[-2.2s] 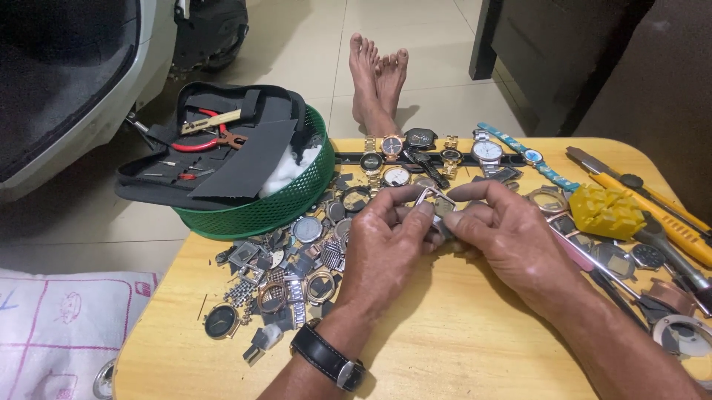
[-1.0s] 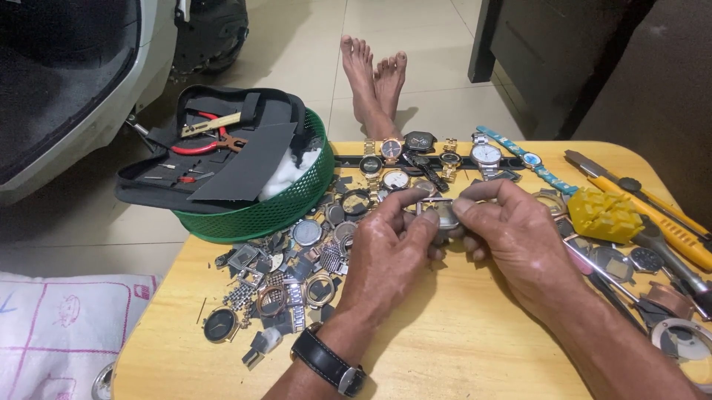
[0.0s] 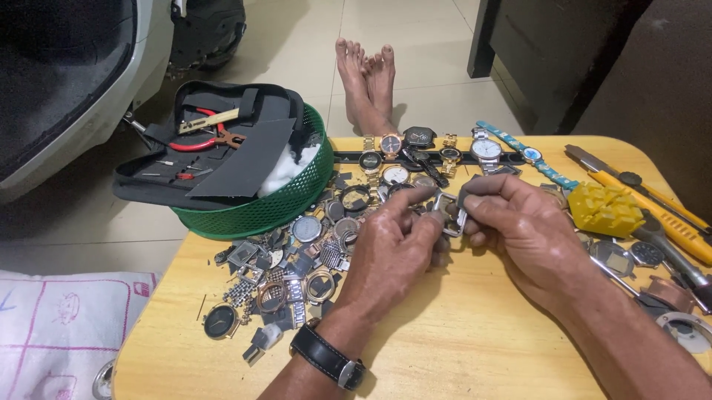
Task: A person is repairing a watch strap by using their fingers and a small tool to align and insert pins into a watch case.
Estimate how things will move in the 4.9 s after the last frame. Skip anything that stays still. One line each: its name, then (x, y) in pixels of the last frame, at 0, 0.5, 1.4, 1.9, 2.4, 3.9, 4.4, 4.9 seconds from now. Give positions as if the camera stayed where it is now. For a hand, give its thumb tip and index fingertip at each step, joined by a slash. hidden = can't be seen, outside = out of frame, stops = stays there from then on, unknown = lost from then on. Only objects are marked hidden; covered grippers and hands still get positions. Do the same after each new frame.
left hand: (435, 220)/(433, 188) (427, 218)/(435, 186) (442, 223)/(429, 195) (441, 222)/(428, 194) (434, 215)/(428, 189) (433, 219)/(430, 193) (430, 216)/(435, 195) (436, 221)/(446, 203)
right hand: (474, 208)/(469, 189) (465, 215)/(457, 190) (468, 209)/(465, 205) (462, 208)/(453, 195) (481, 188)/(477, 191) (487, 184)/(474, 197) (458, 213)/(447, 198) (460, 215)/(451, 203)

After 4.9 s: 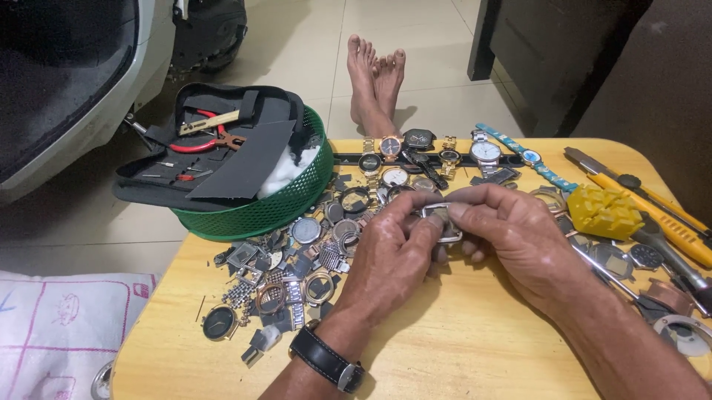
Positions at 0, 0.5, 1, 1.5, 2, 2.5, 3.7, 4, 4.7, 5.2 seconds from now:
square silver watch case: (442, 222) (447, 225) (451, 226) (442, 216) (439, 218) (436, 219) (445, 223) (453, 232) (453, 237) (447, 238)
left hand: (436, 223)/(447, 205) (439, 227)/(447, 205) (450, 231)/(451, 204) (431, 211)/(430, 216) (428, 217)/(431, 198) (425, 218)/(428, 198) (441, 223)/(442, 209) (445, 231)/(450, 214) (440, 228)/(452, 217) (431, 217)/(424, 185)
right hand: (460, 217)/(451, 204) (465, 204)/(458, 197) (468, 199)/(460, 196) (468, 206)/(464, 193) (457, 225)/(452, 203) (459, 218)/(451, 198) (461, 213)/(461, 191) (467, 199)/(462, 191) (457, 211)/(455, 208) (452, 224)/(445, 222)

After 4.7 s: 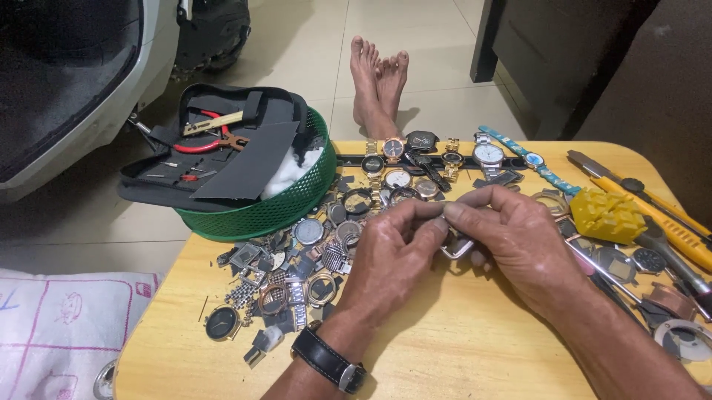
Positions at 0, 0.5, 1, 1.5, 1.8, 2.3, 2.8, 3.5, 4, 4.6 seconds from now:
square silver watch case: (454, 239) (448, 240) (445, 220) (452, 229) (444, 216) (451, 234) (452, 236) (439, 220) (450, 231) (439, 228)
left hand: (442, 230)/(454, 219) (433, 218)/(425, 187) (435, 220)/(438, 199) (447, 223)/(440, 200) (430, 216)/(441, 201) (435, 223)/(448, 205) (432, 226)/(438, 203) (431, 224)/(433, 197) (441, 221)/(446, 197) (428, 217)/(438, 214)
right hand: (458, 213)/(456, 210) (454, 226)/(446, 223) (465, 209)/(457, 202) (466, 209)/(464, 205) (468, 212)/(460, 192) (462, 211)/(460, 215) (461, 216)/(454, 217) (462, 209)/(457, 214) (461, 209)/(460, 217) (454, 219)/(458, 211)

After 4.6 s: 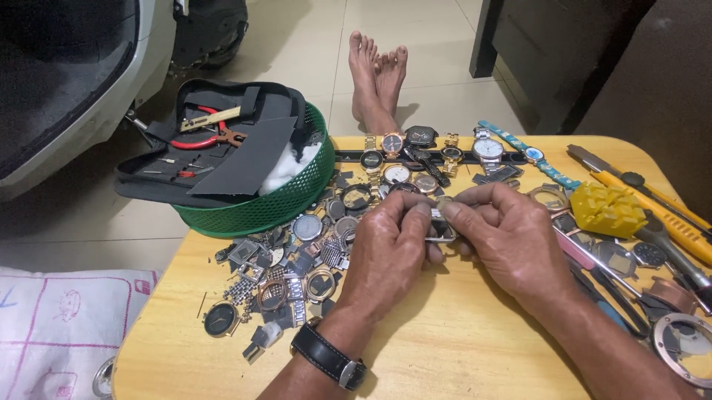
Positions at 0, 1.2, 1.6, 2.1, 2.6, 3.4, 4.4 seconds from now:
small dark sandpaper piece: (441, 203) (444, 205) (445, 204) (442, 213) (459, 219) (442, 215) (444, 205)
right hand: (453, 216)/(457, 207) (461, 218)/(460, 191) (456, 216)/(459, 190) (457, 220)/(451, 194) (467, 204)/(461, 196) (458, 223)/(446, 205) (457, 222)/(461, 189)

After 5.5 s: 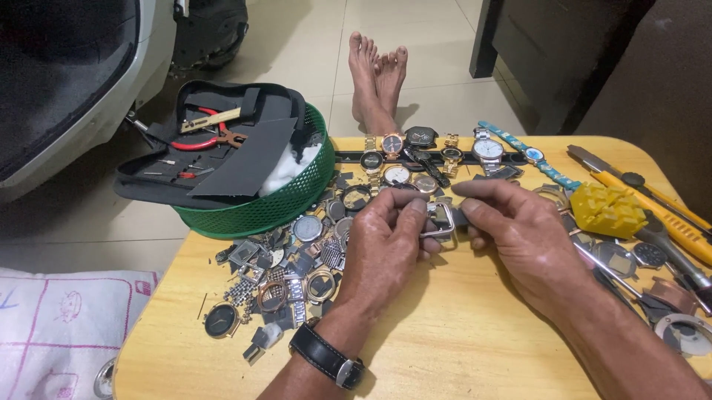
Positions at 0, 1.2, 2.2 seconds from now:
small dark sandpaper piece: (459, 217) (443, 206) (444, 209)
right hand: (470, 209)/(459, 188) (459, 223)/(457, 213) (459, 218)/(455, 196)

